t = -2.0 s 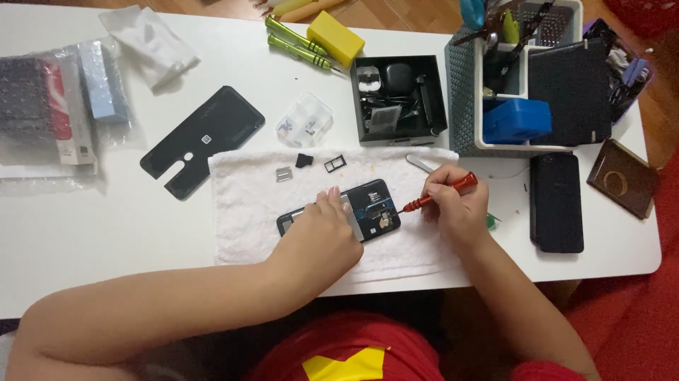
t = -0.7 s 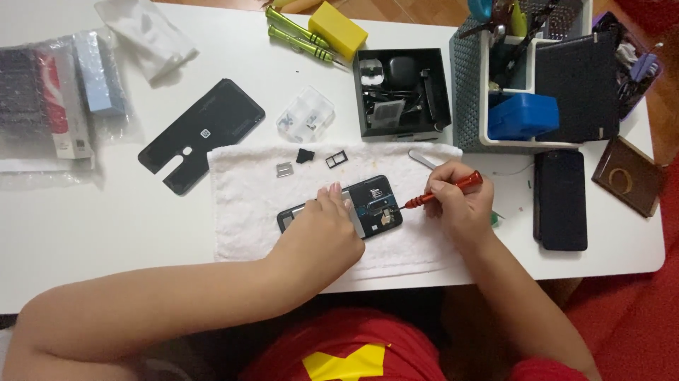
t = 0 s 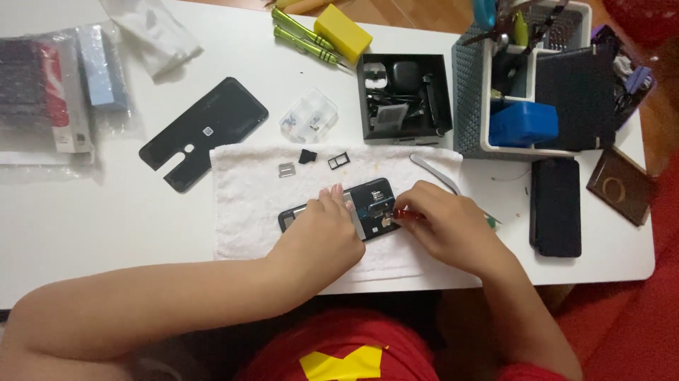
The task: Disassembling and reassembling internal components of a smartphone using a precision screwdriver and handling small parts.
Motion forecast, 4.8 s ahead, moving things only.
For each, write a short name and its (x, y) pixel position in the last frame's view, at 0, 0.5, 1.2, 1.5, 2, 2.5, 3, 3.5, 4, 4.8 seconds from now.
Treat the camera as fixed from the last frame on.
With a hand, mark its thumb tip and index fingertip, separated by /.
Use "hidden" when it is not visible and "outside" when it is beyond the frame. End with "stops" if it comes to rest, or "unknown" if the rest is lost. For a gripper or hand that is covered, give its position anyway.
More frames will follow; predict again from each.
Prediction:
red precision screwdriver: (406, 215) (401, 194) (418, 158) (447, 166) (436, 172) stops
right hand: (408, 218)/(398, 208) (405, 203)/(399, 199) (411, 161)/(406, 171) (473, 151)/(428, 170) (445, 161)/(416, 171) (450, 161)/(421, 169) (453, 160)/(423, 169) (445, 160)/(418, 169) stops

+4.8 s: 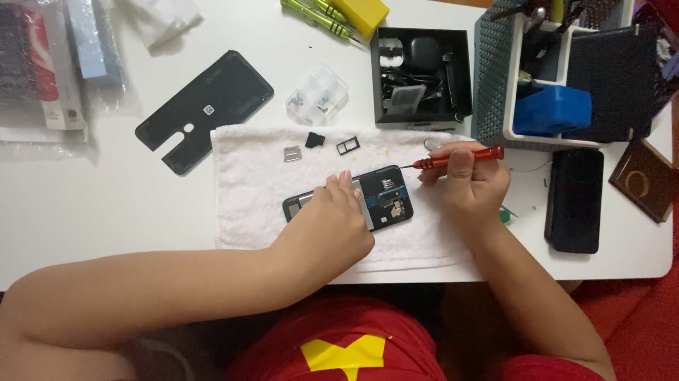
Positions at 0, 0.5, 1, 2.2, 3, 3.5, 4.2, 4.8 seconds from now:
red precision screwdriver: (454, 160) (454, 160) (452, 161) (431, 146) (433, 147) (435, 161) (423, 159) (413, 157)
left hand: (337, 227)/(350, 209) (338, 227)/(351, 206) (339, 228)/(350, 207) (336, 227)/(349, 210) (335, 227)/(351, 207) (333, 227)/(350, 207) (337, 213)/(355, 188) (337, 209)/(357, 190)
right hand: (465, 148)/(433, 157) (462, 151)/(432, 157) (459, 151)/(431, 157) (419, 157)/(400, 146) (429, 151)/(422, 115) (411, 160)/(425, 152) (404, 166)/(462, 162) (407, 171)/(398, 138)

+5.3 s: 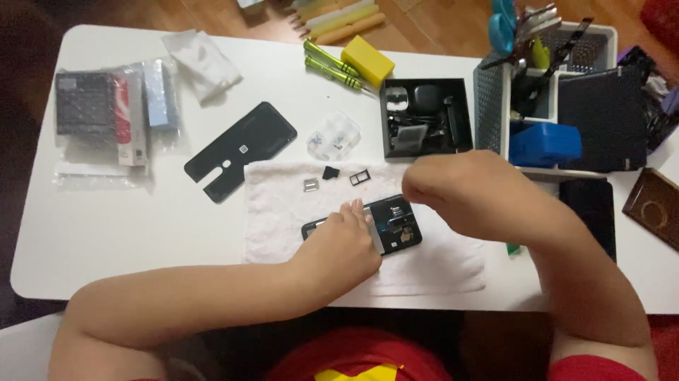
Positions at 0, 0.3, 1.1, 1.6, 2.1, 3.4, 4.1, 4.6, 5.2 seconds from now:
left hand: (354, 236)/(368, 216) (354, 234)/(364, 217) (352, 237)/(365, 216) (363, 254)/(362, 215) (364, 256)/(366, 215) (351, 237)/(366, 215) stops
right hand: (418, 195)/(428, 199) (398, 197)/(416, 185) (388, 195)/(436, 180) (409, 201)/(405, 197) (393, 214)/(387, 206) (417, 185)/(454, 189) (413, 205)/(412, 182) (413, 192)/(449, 194) (416, 182)/(436, 184)

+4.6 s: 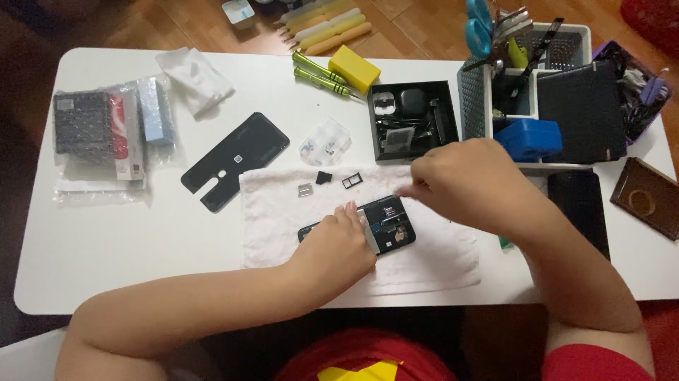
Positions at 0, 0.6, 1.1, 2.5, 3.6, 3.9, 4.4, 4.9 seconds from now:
red precision screwdriver: (417, 186) (421, 173) (375, 150) (366, 149) (424, 201) (415, 184) (413, 184) (420, 179)
left hand: (346, 238)/(359, 218) (345, 239)/(361, 218) (349, 253)/(359, 239) stops
right hand: (404, 192)/(438, 192) (405, 182)/(424, 183) (365, 147)/(362, 142) (364, 148)/(359, 144) (422, 201)/(414, 197) (414, 185)/(408, 181) (411, 177)/(406, 175) (416, 176)/(409, 174)

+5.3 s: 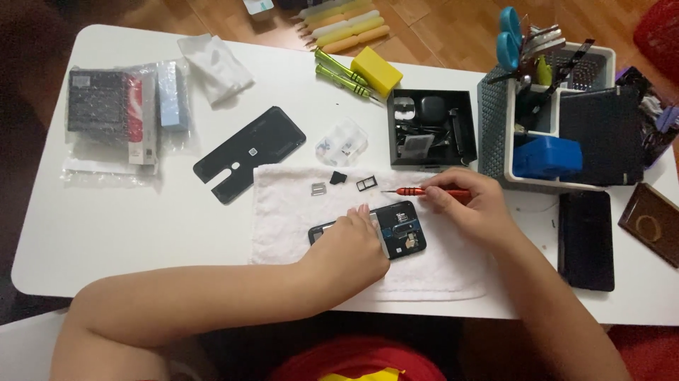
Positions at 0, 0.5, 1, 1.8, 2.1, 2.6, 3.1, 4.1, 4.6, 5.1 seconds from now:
red precision screwdriver: (429, 193) (433, 191) (447, 191) (392, 189) (388, 189) (401, 201) (455, 182) (431, 188) (434, 187) (427, 186)
left hand: (357, 255)/(369, 242) (354, 240)/(374, 221) (353, 241)/(374, 220) (356, 255)/(369, 239) stops
right hand: (427, 189)/(420, 186) (434, 191)/(428, 185) (443, 196)/(442, 193) (392, 192)/(376, 186) (394, 194)/(380, 186) (396, 209)/(390, 207) (438, 177)/(419, 193) (447, 170)/(418, 193) (449, 170)/(422, 193) (443, 168)/(418, 189)

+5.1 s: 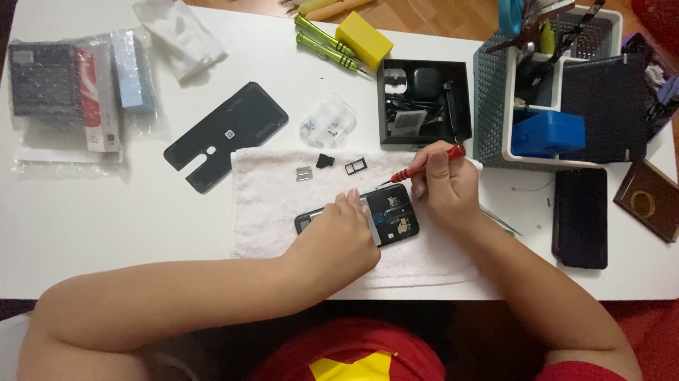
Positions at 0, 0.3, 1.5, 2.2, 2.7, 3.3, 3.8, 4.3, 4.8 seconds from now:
red precision screwdriver: (422, 167) (420, 167) (425, 164) (401, 174) (379, 184) (380, 178) (378, 188) (381, 186) (457, 158)
right hand: (439, 148)/(412, 170) (437, 148)/(409, 171) (443, 148)/(414, 168) (401, 179)/(391, 176) (394, 176)/(361, 183) (398, 177)/(371, 179) (411, 186)/(376, 187) (412, 184)/(383, 183) (474, 135)/(434, 160)

